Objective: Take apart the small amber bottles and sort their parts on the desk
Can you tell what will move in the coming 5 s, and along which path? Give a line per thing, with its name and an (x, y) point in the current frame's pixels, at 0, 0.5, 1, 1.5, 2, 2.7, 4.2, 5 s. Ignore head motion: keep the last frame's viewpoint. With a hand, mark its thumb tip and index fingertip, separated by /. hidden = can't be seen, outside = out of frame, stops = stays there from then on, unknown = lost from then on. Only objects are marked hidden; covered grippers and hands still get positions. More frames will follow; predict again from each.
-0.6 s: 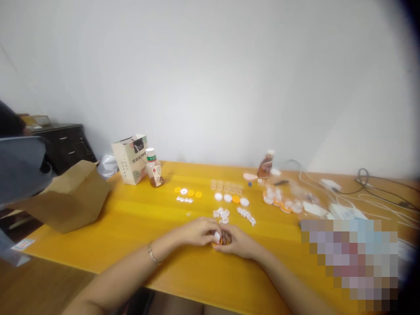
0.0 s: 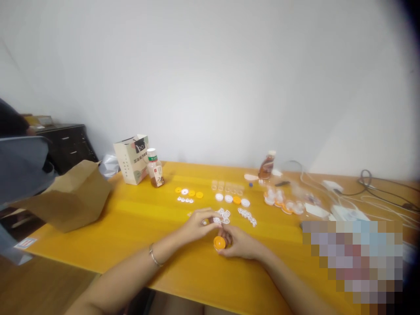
small white plastic insert: (217, 221) (215, 220) (219, 221) (220, 220) (221, 220) (219, 217) (216, 212) (216, 215)
left hand: (219, 224)/(221, 219) (221, 228)/(216, 222) (220, 226)/(224, 219) (218, 222)/(222, 219) (220, 222)/(223, 219) (221, 221)/(221, 218) (215, 216)/(221, 210) (215, 216)/(217, 219)
right hand: (220, 251)/(220, 239) (221, 229)/(219, 226) (222, 222)/(217, 222) (222, 217)/(217, 219) (222, 216)/(221, 218) (224, 214)/(224, 220) (220, 211)/(220, 213) (222, 216)/(219, 218)

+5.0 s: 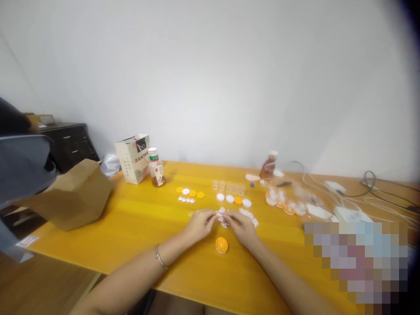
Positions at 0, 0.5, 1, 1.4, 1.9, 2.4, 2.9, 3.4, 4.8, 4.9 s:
small white plastic wheel: hidden hidden hidden hidden (223, 211) (224, 211) (222, 214) (259, 207) (259, 222) (259, 222)
left hand: (217, 216)/(219, 219) (219, 216)/(218, 224) (220, 213)/(221, 219) (221, 215)/(222, 223) (214, 207)/(215, 214) (216, 210)/(216, 217) (218, 213)/(217, 218) (219, 219)/(219, 220) (220, 255)/(219, 242) (220, 255)/(219, 242)
right hand: (225, 217)/(221, 218) (226, 212)/(223, 216) (224, 212)/(222, 214) (225, 212)/(224, 219) (226, 211)/(226, 213) (226, 211)/(227, 211) (221, 220)/(220, 213) (256, 208)/(262, 217) (229, 253)/(228, 242) (228, 251)/(226, 243)

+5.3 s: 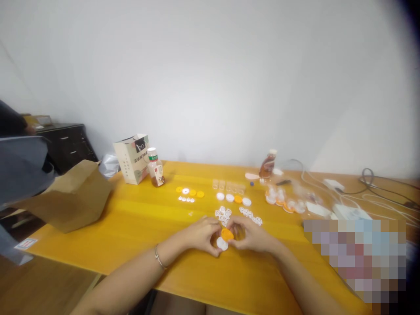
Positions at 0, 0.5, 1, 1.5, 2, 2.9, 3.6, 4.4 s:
orange plastic disc: (227, 234) (229, 195) (221, 193) stops
left hand: (219, 252)/(220, 238) (219, 252)/(222, 238) (220, 252)/(222, 239) (217, 249)/(220, 237) (220, 239)/(224, 240) (221, 237)/(223, 238) (200, 215)/(200, 218) (204, 224)/(203, 225)
right hand: (231, 238)/(229, 233) (228, 198)/(231, 196) (221, 195)/(224, 195) (223, 231)/(225, 226) (221, 251)/(223, 239) (225, 246)/(224, 239) stops

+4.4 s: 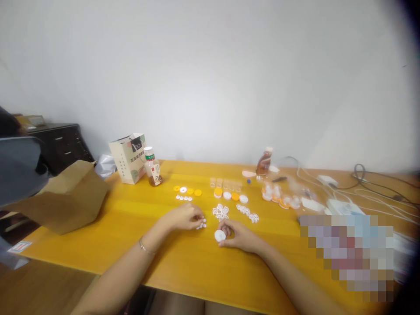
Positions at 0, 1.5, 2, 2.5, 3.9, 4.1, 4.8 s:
left hand: (202, 222)/(201, 223) (215, 239)/(213, 238) (203, 219)/(203, 220) (203, 221)/(201, 221) (218, 231)/(215, 233) (219, 231)/(215, 233) (186, 208)/(185, 211)

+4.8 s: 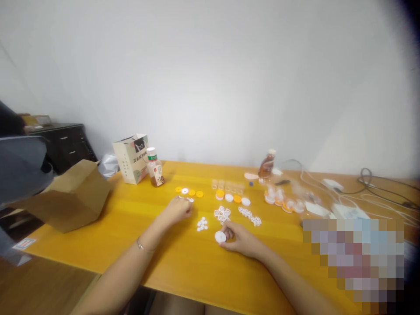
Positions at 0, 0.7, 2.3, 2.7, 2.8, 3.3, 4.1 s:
white round base with center hole: (220, 237) (222, 233) (180, 189) stops
small white disc: hidden (220, 239) (220, 239) hidden hidden hidden (175, 196)
left hand: (187, 209)/(187, 213) (213, 225)/(215, 224) (185, 192)/(186, 191) (227, 245)/(227, 243) (225, 243)/(227, 245) (195, 197)/(198, 197) (174, 193)/(176, 193)

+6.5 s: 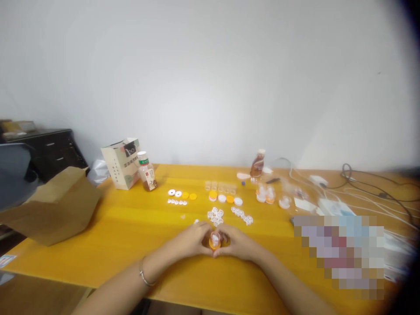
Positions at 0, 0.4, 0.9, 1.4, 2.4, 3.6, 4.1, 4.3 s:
small white plastic insert: (215, 237) (215, 238) (214, 236) (214, 235) (214, 237) (214, 236) (213, 236) (211, 229)
clear plastic cover: (215, 234) (215, 234) (214, 233) (214, 232) (204, 185) stops
left hand: (217, 257)/(213, 238) (215, 243)/(221, 236) (217, 244)/(223, 229) (217, 245)/(223, 230) (202, 185)/(203, 179) (215, 241)/(217, 240) (212, 239)/(215, 239) (212, 234)/(215, 233)
right hand: (216, 255)/(217, 241) (217, 247)/(215, 240) stops

